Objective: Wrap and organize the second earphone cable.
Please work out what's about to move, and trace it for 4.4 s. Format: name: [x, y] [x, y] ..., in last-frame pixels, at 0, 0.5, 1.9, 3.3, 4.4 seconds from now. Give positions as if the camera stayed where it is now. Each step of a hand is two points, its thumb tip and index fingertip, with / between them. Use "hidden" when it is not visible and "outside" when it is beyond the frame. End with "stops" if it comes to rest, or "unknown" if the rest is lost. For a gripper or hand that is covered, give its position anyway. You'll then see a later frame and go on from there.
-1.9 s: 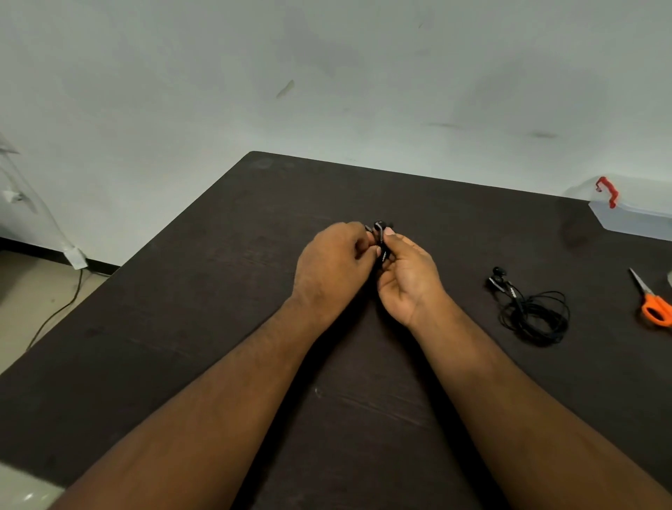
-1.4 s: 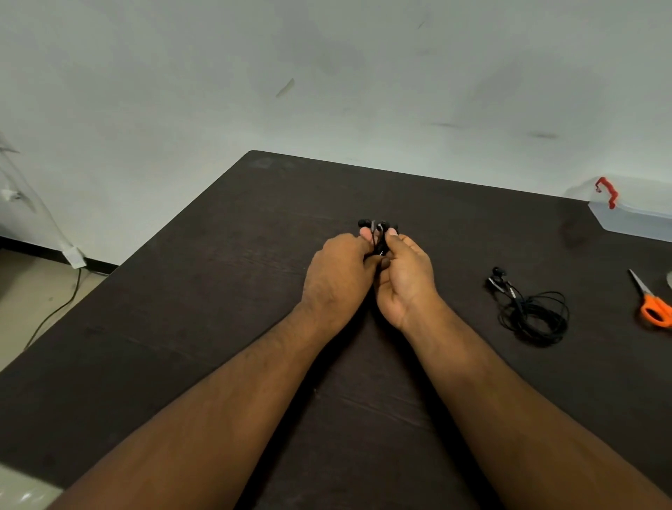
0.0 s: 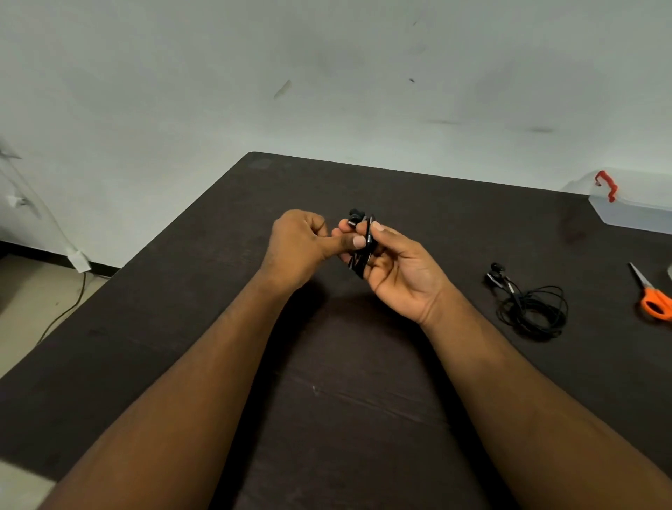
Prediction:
black coiled earphones: [362, 248] [369, 253] [354, 257] [352, 262] [350, 251]
left hand: [363, 237]/[320, 250] [348, 223]/[368, 241] [356, 255]/[346, 234] [341, 240]/[333, 250] [350, 240]/[353, 235]
right hand: [366, 226]/[351, 226] [372, 236]/[359, 241] [359, 250]/[362, 240] [356, 248]/[354, 228] [359, 245]/[359, 243]

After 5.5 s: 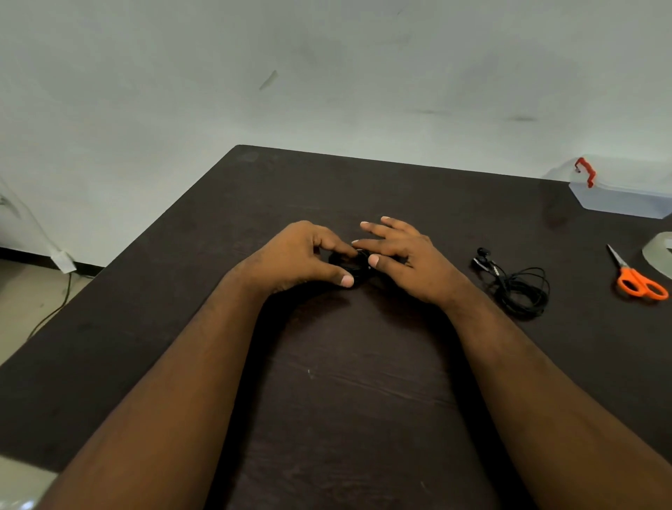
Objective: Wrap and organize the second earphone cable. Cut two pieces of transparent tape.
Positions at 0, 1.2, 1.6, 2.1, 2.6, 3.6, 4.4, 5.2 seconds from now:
black coiled earphones: [353, 267] [373, 266] stops
orange-handled scissors: [633, 279] [660, 284] [644, 299] [584, 361] stops
roll of transparent tape: [660, 253] [660, 253] [655, 258] [582, 235] [449, 238] [467, 246] [485, 239] [513, 238]
left hand: [354, 281]/[363, 255] [663, 302]/[670, 288] [659, 312]/[655, 310] [583, 304]/[571, 284] [437, 251]/[434, 228] [419, 254]/[431, 255] [385, 238]/[380, 235] [411, 256]/[423, 239]
right hand: [371, 255]/[353, 237] outside outside [634, 282]/[633, 264] [457, 269]/[456, 253] [486, 267]/[494, 260] [507, 270]/[498, 251] [500, 260]/[519, 255]

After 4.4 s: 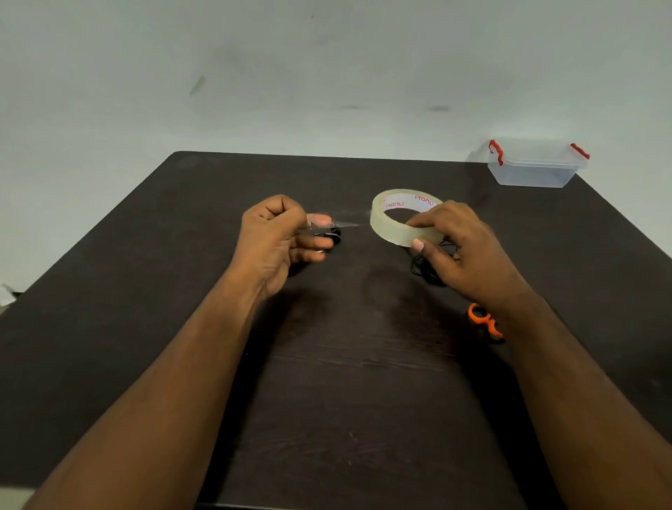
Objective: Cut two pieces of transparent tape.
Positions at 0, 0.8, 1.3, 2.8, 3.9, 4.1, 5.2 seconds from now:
orange-handled scissors: [486, 320] [486, 320] [486, 320] [486, 320] [502, 329] [502, 328] [301, 265]
roll of transparent tape: [407, 218] [431, 213] [429, 213] [433, 328] [419, 329] stops
left hand: [309, 223]/[302, 220] [336, 238]/[345, 221] [351, 236]/[347, 229] [226, 285]/[220, 280] [216, 301]/[213, 300] [224, 303]/[221, 302] [222, 279]/[224, 274]
right hand: [416, 240]/[409, 224] [410, 232]/[428, 227] [413, 230]/[428, 226] [463, 366]/[455, 307] [496, 315]/[523, 329] [488, 333]/[525, 339] [305, 279]/[322, 242]

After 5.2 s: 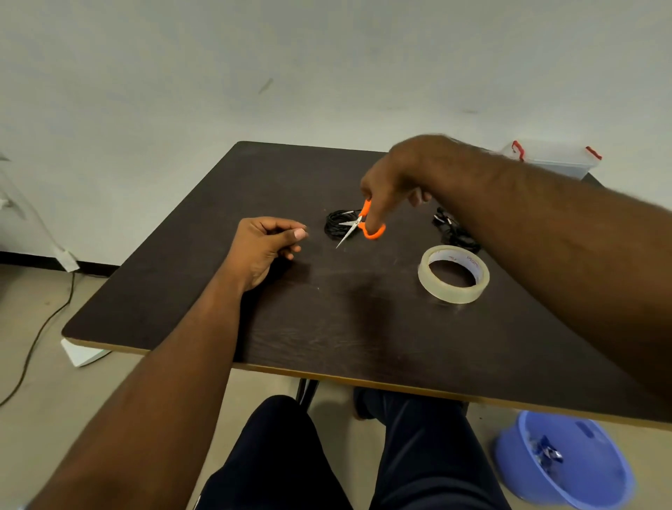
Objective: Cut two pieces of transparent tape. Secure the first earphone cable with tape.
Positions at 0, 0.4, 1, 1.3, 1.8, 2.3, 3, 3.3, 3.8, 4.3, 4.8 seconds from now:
black coiled earphones: [341, 223] [341, 223] [341, 223] [341, 223] [341, 223] [341, 223] [341, 223] [346, 224] [347, 221] [336, 208] [340, 211]
orange-handled scissors: [363, 223] [363, 231] [361, 245] [365, 280] [355, 306] [362, 306] stops
piece of transparent tape: hidden hidden [287, 214] [283, 224] [286, 225] [334, 245] [376, 179] [359, 181] [358, 191] [341, 214] [340, 213]
left hand: [303, 232]/[303, 229] [301, 231]/[303, 228] [274, 214]/[274, 216] [282, 218]/[282, 220] [284, 219]/[285, 219] [336, 244]/[336, 243] [330, 224]/[334, 210] [340, 236]/[343, 222] [343, 225]/[340, 221] [325, 190]/[333, 201] [334, 193]/[337, 195]

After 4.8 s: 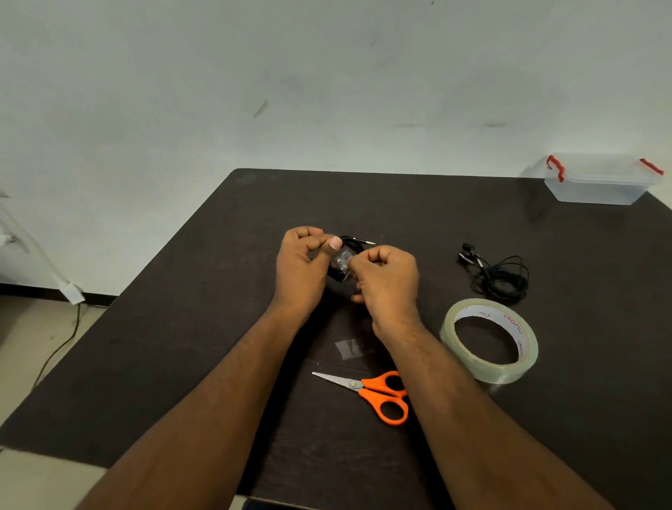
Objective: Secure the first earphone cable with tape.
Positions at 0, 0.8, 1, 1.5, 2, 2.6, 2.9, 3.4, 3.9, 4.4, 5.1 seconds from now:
black coiled earphones: [344, 258] [349, 260] [351, 257] [355, 244] [347, 241] [346, 240] [336, 252] [333, 271] [338, 266] [339, 269] [345, 265]
piece of transparent tape: [344, 261] hidden hidden hidden hidden hidden [342, 250] [346, 249] [335, 256] [332, 226] [335, 234]
left hand: [336, 237]/[339, 239] [344, 243]/[349, 249] [346, 241]/[357, 251] [334, 223]/[350, 236] [342, 237]/[339, 227] [332, 242]/[332, 227] [325, 246]/[329, 235] [325, 255]/[340, 244] [332, 246]/[340, 245] [337, 237]/[338, 238] [327, 233]/[298, 207]
right hand: [355, 261]/[352, 264] [342, 266]/[335, 273] [343, 268]/[339, 282] [337, 253]/[341, 255] [336, 246]/[333, 238] [340, 258]/[338, 238] [338, 260]/[346, 243] [349, 245]/[354, 235] [340, 254]/[342, 235] [339, 252]/[340, 241] [343, 249]/[342, 238]

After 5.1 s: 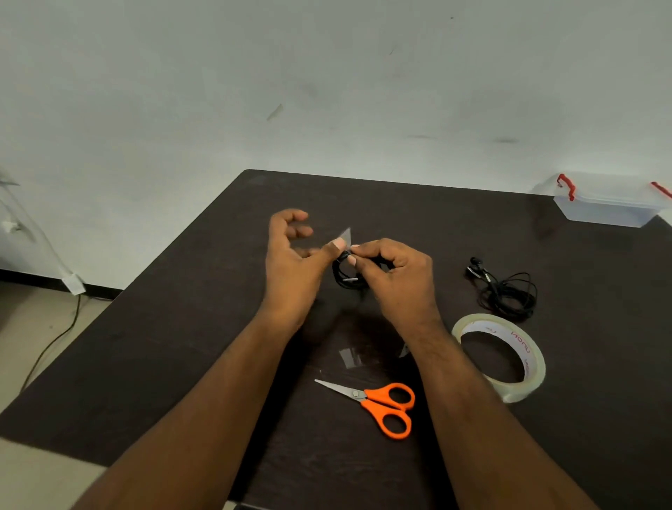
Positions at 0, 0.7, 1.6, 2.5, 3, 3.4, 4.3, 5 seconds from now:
black coiled earphones: [354, 272] [358, 274] [360, 270] [348, 284] [353, 286] [352, 285] [346, 274] [344, 270]
piece of transparent tape: [344, 241] [352, 242] [352, 258] [352, 259] hidden hidden hidden hidden
left hand: [336, 239]/[309, 212] [353, 259]/[347, 250] [346, 260]/[352, 264] [344, 258]/[351, 267] [352, 275]/[357, 258] [350, 252]/[355, 256] [343, 253]/[345, 242] [343, 271]/[344, 269]
right hand: [352, 257]/[352, 246] [355, 256]/[356, 244] [368, 262]/[362, 238] [349, 269]/[346, 265] [352, 262]/[354, 253] [349, 264]/[372, 232] [353, 261]/[351, 254] [355, 278]/[351, 258]

